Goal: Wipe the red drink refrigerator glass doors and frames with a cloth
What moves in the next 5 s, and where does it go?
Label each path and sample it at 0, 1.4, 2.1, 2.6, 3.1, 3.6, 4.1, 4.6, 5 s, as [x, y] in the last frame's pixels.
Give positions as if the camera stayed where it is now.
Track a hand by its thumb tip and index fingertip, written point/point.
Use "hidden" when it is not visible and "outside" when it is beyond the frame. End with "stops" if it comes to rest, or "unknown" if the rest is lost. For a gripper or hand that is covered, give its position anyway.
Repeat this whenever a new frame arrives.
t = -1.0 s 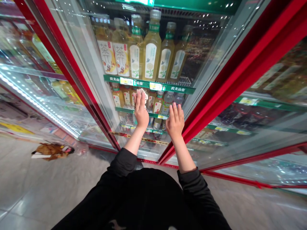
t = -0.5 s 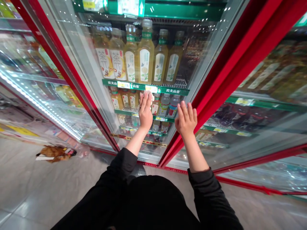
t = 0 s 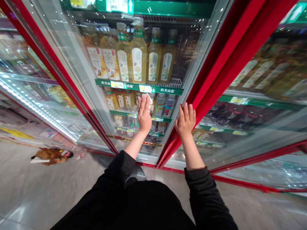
small white cloth: [146, 99] [180, 105] [175, 114] [175, 110] [162, 107] [150, 107] [137, 106] [123, 106] [112, 105]
left hand: [145, 109]/[149, 98] [172, 115]/[181, 108] [169, 122]/[177, 117] [167, 119]/[177, 111] [158, 116]/[164, 107] [147, 116]/[150, 105] [136, 114]/[138, 104] [122, 113]/[122, 103] [112, 112]/[112, 102]
right hand: [178, 117]/[177, 106] [183, 122]/[189, 109] [184, 122]/[188, 108] [180, 124]/[182, 111] [168, 125]/[167, 112] [160, 124]/[158, 111] [150, 123]/[148, 110] [138, 120]/[133, 108] [131, 120]/[126, 107]

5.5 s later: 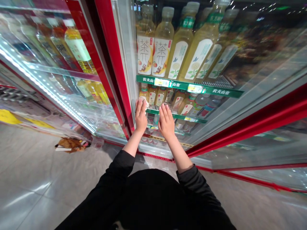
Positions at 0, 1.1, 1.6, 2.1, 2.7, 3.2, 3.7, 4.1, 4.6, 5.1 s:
small white cloth: [143, 103] [132, 95] [135, 101] [134, 103] [140, 106] [145, 105] [153, 105] [160, 103] [169, 105] [176, 110]
left hand: [142, 111]/[145, 101] [132, 104]/[135, 94] [133, 109]/[137, 100] [133, 111]/[136, 102] [139, 113]/[141, 104] [143, 111]/[146, 102] [151, 112]/[154, 103] [158, 112]/[162, 102] [164, 113]/[169, 103] [174, 118]/[179, 108]
right hand: [161, 119]/[158, 106] [147, 117]/[142, 105] [147, 117]/[142, 105] [149, 122]/[144, 110] [158, 125]/[155, 113] [165, 125]/[163, 114] [173, 126]/[171, 114] [178, 126]/[176, 114] [186, 129]/[184, 116] [193, 129]/[192, 117]

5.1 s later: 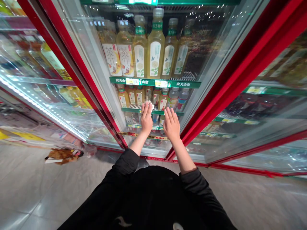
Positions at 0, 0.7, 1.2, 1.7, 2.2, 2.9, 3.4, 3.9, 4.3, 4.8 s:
small white cloth: [149, 105] [161, 101] [171, 104] [178, 105] [186, 107] [197, 101] [197, 103] [192, 110] [192, 113] [183, 114]
left hand: [149, 113]/[151, 103] [157, 109]/[163, 100] [166, 113]/[174, 104] [172, 114]/[182, 105] [178, 115]/[190, 106] [186, 112]/[200, 102] [189, 113]/[201, 105] [185, 118]/[195, 113] [186, 120]/[198, 116] [175, 119]/[188, 117]
right hand: [167, 121]/[163, 109] [180, 121]/[179, 108] [186, 121]/[186, 108] [191, 123]/[193, 109] [196, 123]/[203, 112] [198, 125]/[202, 113] [197, 125]/[201, 112] [194, 125]/[202, 113] [193, 126]/[200, 114] [184, 126]/[189, 115]

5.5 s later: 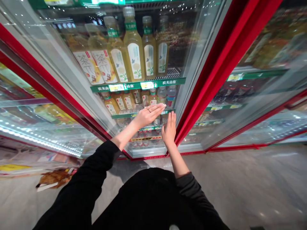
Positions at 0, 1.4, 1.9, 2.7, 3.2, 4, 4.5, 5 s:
small white cloth: [162, 106] [147, 110] [135, 110] [113, 113] [105, 116] [94, 113] [102, 115] [108, 114]
left hand: [155, 113]/[166, 110] [141, 118]/[152, 114] [130, 119]/[138, 114] [111, 121]/[113, 115] [101, 122]/[107, 115] [95, 121]/[93, 111] [101, 123]/[101, 113] [107, 123]/[109, 113]
right hand: [166, 126]/[170, 112] [151, 129]/[153, 117] [142, 129]/[143, 118] [130, 128]/[127, 116] [122, 130]/[115, 119] [119, 135]/[113, 123] [119, 136]/[114, 124] [126, 136]/[121, 124]

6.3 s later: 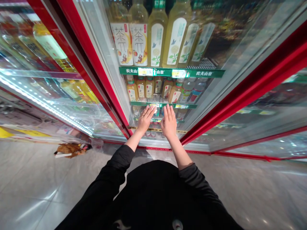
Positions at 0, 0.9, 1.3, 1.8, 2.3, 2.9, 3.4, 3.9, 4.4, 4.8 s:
small white cloth: [153, 108] [168, 100] [171, 102] [180, 105] [187, 108] [195, 110] [198, 113] [196, 116] stops
left hand: [149, 115]/[156, 108] [164, 108]/[170, 99] [166, 110]/[172, 100] [173, 112]/[182, 104] [180, 115]/[189, 108] [187, 116]/[196, 111] [190, 120]/[201, 115] [189, 121]/[199, 118] stops
right hand: [164, 119]/[164, 106] [178, 119]/[181, 106] [187, 120]/[191, 106] [197, 121]/[203, 108] [201, 123]/[208, 110] [206, 126]/[214, 113] [207, 127]/[213, 114] [206, 127]/[213, 114] [205, 129]/[213, 116] [200, 129]/[209, 117]

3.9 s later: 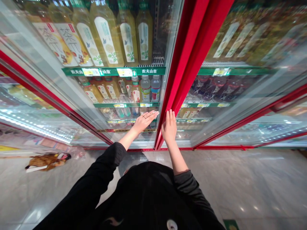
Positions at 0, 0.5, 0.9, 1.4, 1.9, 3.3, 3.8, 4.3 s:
small white cloth: [156, 113] [153, 114] [154, 113] [147, 114] [138, 114] [111, 106] [98, 110] [89, 114]
left hand: [150, 119]/[159, 115] [147, 120]/[156, 116] [148, 119]/[157, 115] [142, 120]/[150, 116] [134, 120]/[141, 116] [104, 114]/[111, 109] [93, 117]/[99, 113] [83, 118]/[88, 115]
right hand: [166, 123]/[167, 110] [165, 125]/[167, 112] [160, 125]/[163, 113] [153, 124]/[155, 112] [144, 123]/[145, 111] [125, 124]/[123, 112] [116, 123]/[111, 111] [102, 124]/[94, 112]

